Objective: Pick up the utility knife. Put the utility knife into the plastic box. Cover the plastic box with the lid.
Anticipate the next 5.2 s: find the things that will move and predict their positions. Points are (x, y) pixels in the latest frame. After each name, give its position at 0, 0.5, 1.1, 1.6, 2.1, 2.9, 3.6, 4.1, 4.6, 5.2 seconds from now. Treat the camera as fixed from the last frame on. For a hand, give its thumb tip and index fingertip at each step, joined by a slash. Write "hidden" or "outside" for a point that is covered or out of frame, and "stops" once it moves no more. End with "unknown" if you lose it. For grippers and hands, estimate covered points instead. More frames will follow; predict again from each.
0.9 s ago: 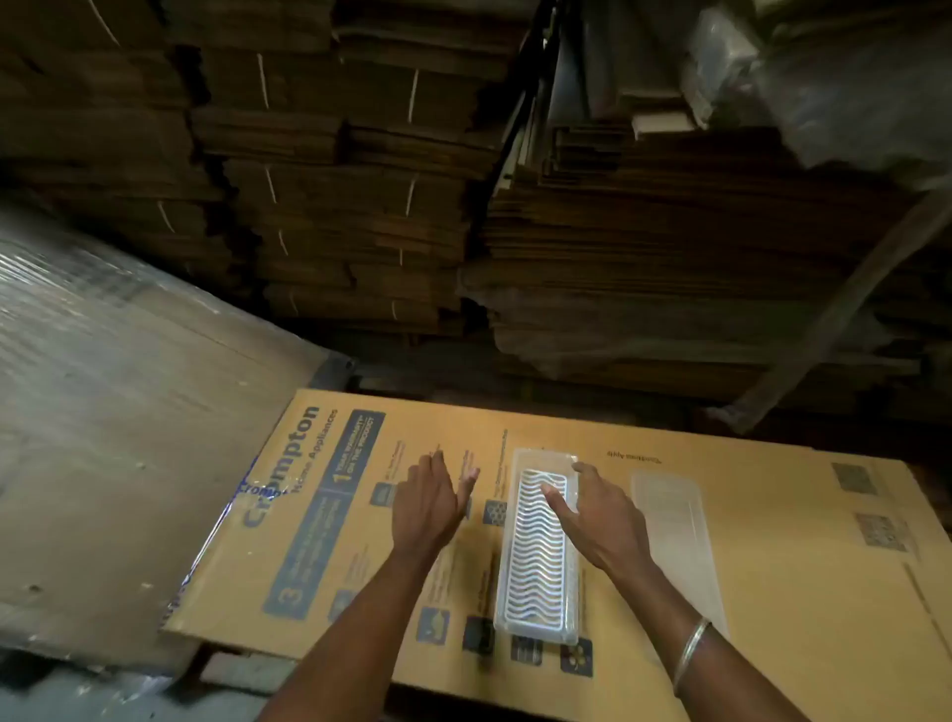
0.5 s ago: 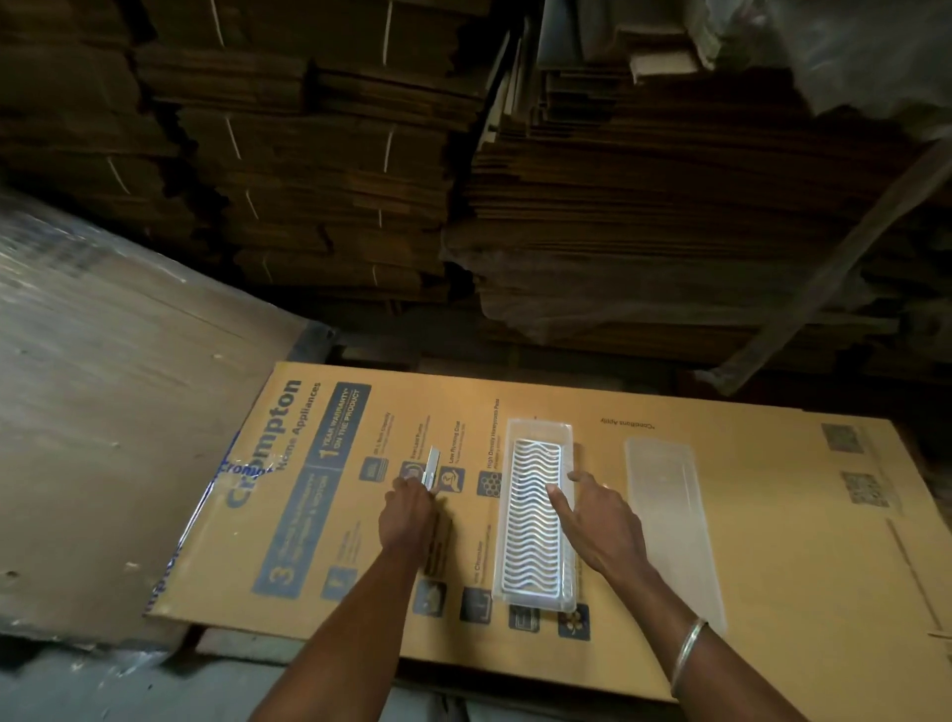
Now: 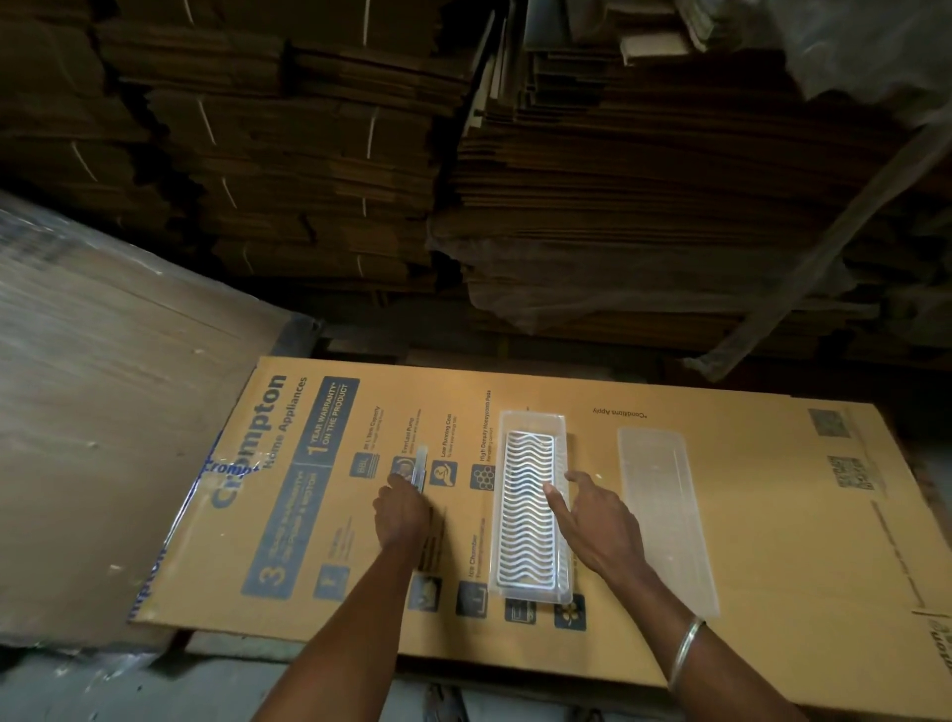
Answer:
silver utility knife: (416, 491) (424, 472) (447, 470) (456, 483) (503, 495) (533, 508) hidden hidden (533, 507) (533, 507)
translucent plastic lid: (666, 518) (666, 518) (666, 518) (666, 518) (666, 518) (666, 518) (666, 518) (666, 518) (647, 512) (557, 497)
left hand: (410, 495)/(395, 484) (431, 467)/(432, 465) (449, 475)/(443, 443) (455, 505)/(462, 457) (500, 487)/(510, 489) (519, 481)/(521, 480) (518, 481)/(527, 483) (522, 486)/(529, 476) (502, 483)/(491, 469) (485, 510)/(491, 502)
right hand: (547, 483)/(566, 468) (555, 482)/(573, 466) (558, 477)/(574, 462) (560, 479)/(576, 464) (579, 494)/(595, 480) (628, 511)/(641, 506) (634, 525)/(649, 520) (633, 554)/(682, 527) (610, 545)/(678, 503) (515, 539)/(574, 480)

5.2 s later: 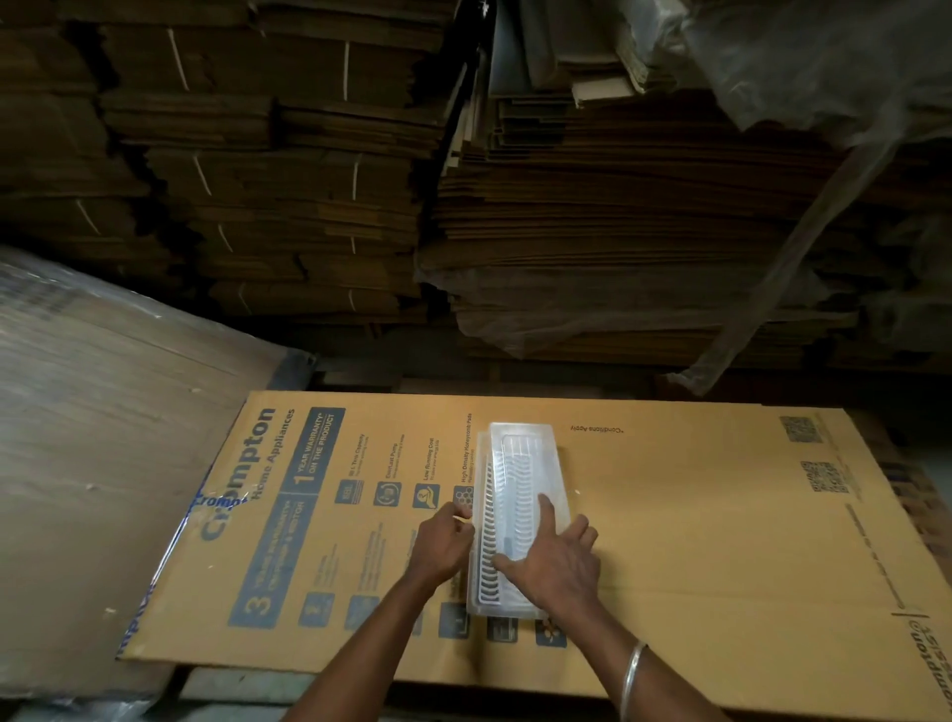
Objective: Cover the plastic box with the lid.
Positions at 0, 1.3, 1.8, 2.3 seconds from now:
translucent plastic lid: (530, 511) (511, 518) stops
left hand: (462, 528)/(469, 520) (478, 611)/(472, 517) (485, 597)/(476, 512) (491, 553)/(474, 478)
right hand: (489, 554)/(547, 494) (520, 547)/(539, 484) (516, 551)/(540, 496) (543, 521)/(539, 491)

